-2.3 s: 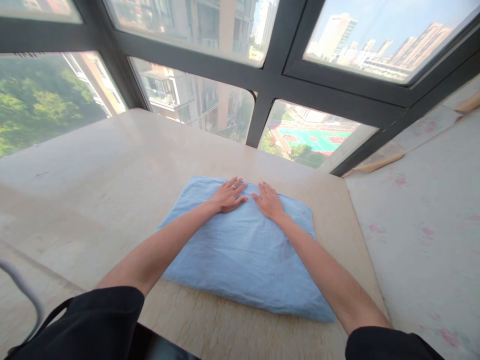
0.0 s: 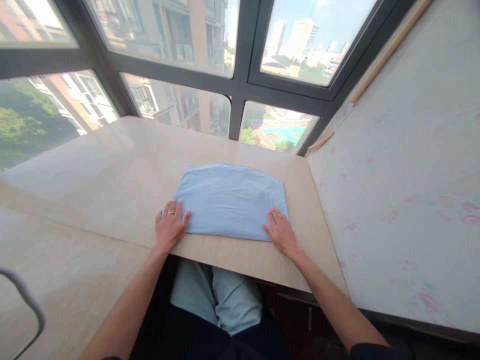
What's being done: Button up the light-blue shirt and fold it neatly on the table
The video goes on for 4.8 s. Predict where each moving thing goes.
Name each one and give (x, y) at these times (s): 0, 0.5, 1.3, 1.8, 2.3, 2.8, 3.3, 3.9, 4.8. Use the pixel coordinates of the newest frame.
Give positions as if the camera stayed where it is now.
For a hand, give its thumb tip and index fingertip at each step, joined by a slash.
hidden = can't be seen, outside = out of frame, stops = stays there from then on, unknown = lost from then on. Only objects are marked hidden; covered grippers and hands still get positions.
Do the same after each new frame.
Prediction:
light-blue shirt: (228, 201) (228, 201) (230, 201) (238, 213) (237, 214) (235, 213) (234, 214) (245, 222) (233, 226)
left hand: (189, 212)/(182, 201) (183, 211)/(174, 203) (173, 209)/(168, 203) (170, 217)/(170, 210) (163, 236)/(158, 236) (178, 216)/(174, 216) (178, 213)/(181, 211) (222, 216)/(224, 202) (223, 239)/(229, 215)
right hand: (263, 225)/(267, 212) (289, 225)/(292, 217) (286, 220)/(285, 217) (298, 234)/(296, 239) (253, 221)/(252, 210) (230, 217)/(231, 206) (230, 218)/(232, 206) (212, 179)/(218, 173) unknown

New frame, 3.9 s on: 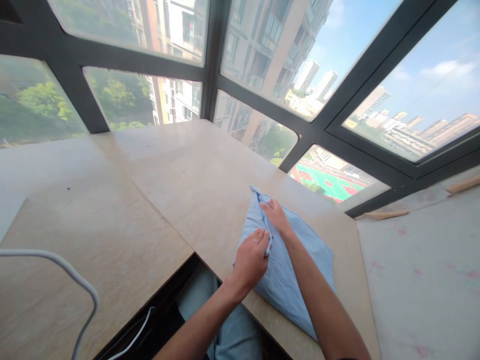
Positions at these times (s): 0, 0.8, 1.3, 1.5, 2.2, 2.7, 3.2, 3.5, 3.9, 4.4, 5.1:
light-blue shirt: (287, 265) (284, 268) (284, 271) (271, 264) (272, 236) (270, 248) (268, 251) (269, 249) (267, 249) (267, 249) (271, 257)
left hand: (266, 246)/(273, 233) (262, 273)/(279, 252) (252, 274)/(258, 248) (231, 245)/(233, 240) (283, 272)/(293, 244) (305, 309)/(302, 278) (299, 313)/(303, 293) (297, 315)/(307, 294) (292, 321)/(298, 300) (289, 345)/(300, 315) (255, 292)/(269, 289)

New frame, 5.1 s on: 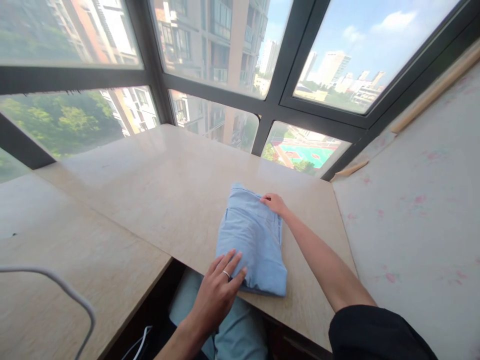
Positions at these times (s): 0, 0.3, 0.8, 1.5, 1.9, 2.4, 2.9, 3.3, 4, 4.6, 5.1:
left hand: (233, 278)/(248, 270) (233, 282)/(246, 278) (223, 274)/(234, 254) (219, 275)/(225, 254) (211, 276)/(223, 251) (217, 273)/(229, 250) (215, 271)/(238, 257) (207, 273)/(233, 259) (249, 234)/(247, 215) (249, 250)/(247, 227) (247, 266)/(247, 237)
right hand: (261, 200)/(261, 201) (263, 198)/(263, 201) (266, 209)/(275, 211) (269, 209)/(272, 211) (273, 220)/(276, 217) (272, 228)/(278, 236) (277, 277)/(280, 274) (284, 289)/(285, 284) (237, 203)/(239, 191) (235, 196)/(239, 186) (240, 195)/(242, 188)

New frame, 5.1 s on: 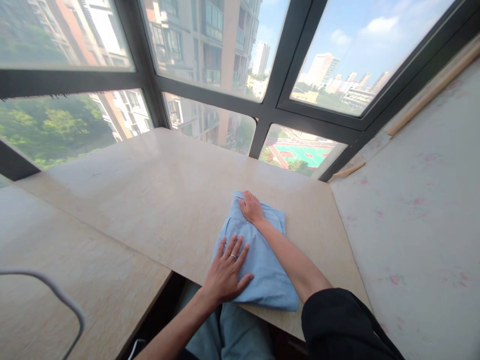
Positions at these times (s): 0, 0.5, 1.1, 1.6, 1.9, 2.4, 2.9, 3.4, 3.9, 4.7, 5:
left hand: (252, 277)/(250, 245) (248, 273)/(248, 243) (250, 276)/(246, 241) (245, 209)/(240, 198) (250, 212)/(246, 196) stops
right hand: (240, 200)/(242, 193) (268, 204)/(271, 211) (269, 212)/(275, 218) (267, 208)/(268, 213) (270, 212)/(271, 215) (273, 216)/(273, 217) (255, 201)/(253, 201) (255, 197)/(253, 198) (250, 199)/(249, 200) (247, 213)/(245, 204) (262, 223)/(265, 211)

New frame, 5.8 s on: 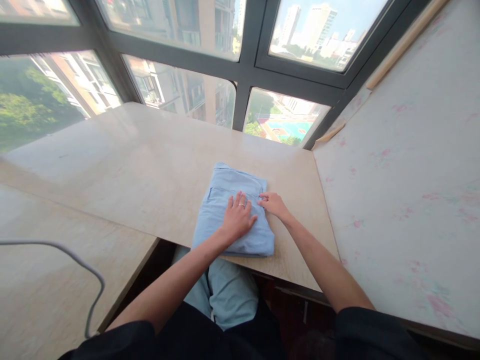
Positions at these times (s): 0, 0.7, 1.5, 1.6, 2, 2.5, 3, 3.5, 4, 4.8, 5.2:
light-blue shirt: (235, 210) (232, 210) (234, 209) (235, 208) (249, 210) (295, 220) (301, 220) (300, 221) (303, 226) stops
left hand: (254, 215)/(249, 201) (223, 254)/(228, 238) (212, 220)/(204, 208) (215, 217)/(204, 204) (236, 212)/(225, 196) (285, 224)/(277, 205) (294, 235)/(291, 215) (269, 254)/(275, 241) (222, 218)/(226, 217) stops
right hand: (258, 203)/(257, 198) (239, 227)/(237, 211) (235, 230)/(242, 212) (233, 230)/(239, 210) (251, 233)/(256, 215) (299, 235)/(304, 224) (306, 237)/(312, 224) (307, 234)/(310, 226) (238, 223)/(233, 224) (230, 227)/(225, 227) (230, 227)/(225, 228)

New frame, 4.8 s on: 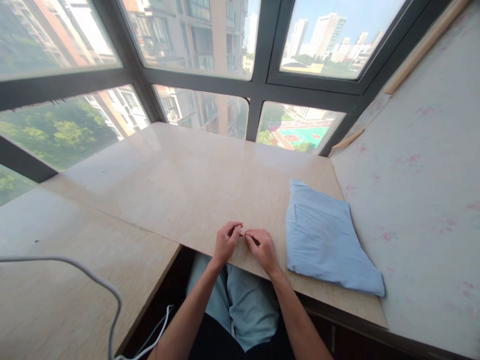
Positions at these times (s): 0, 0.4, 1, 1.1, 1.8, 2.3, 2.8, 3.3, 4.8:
light-blue shirt: (324, 237) (324, 237) (324, 237) (324, 237) (324, 237) (324, 237) (324, 237) (312, 227) (229, 209)
left hand: (240, 226)/(243, 226) (240, 226)/(243, 226) (240, 226)/(243, 226) (240, 226)/(243, 225) (240, 226)/(243, 225) (240, 225)/(242, 224) (244, 232)/(244, 229) (301, 262)/(297, 243) (212, 248)/(214, 234)
right hand: (247, 235)/(242, 236) (247, 235)/(242, 236) (247, 236)/(243, 236) (247, 236)/(242, 236) (247, 236)/(242, 236) (247, 236)/(242, 235) (280, 252)/(275, 251) (347, 264)/(355, 253) (249, 239)/(248, 231)

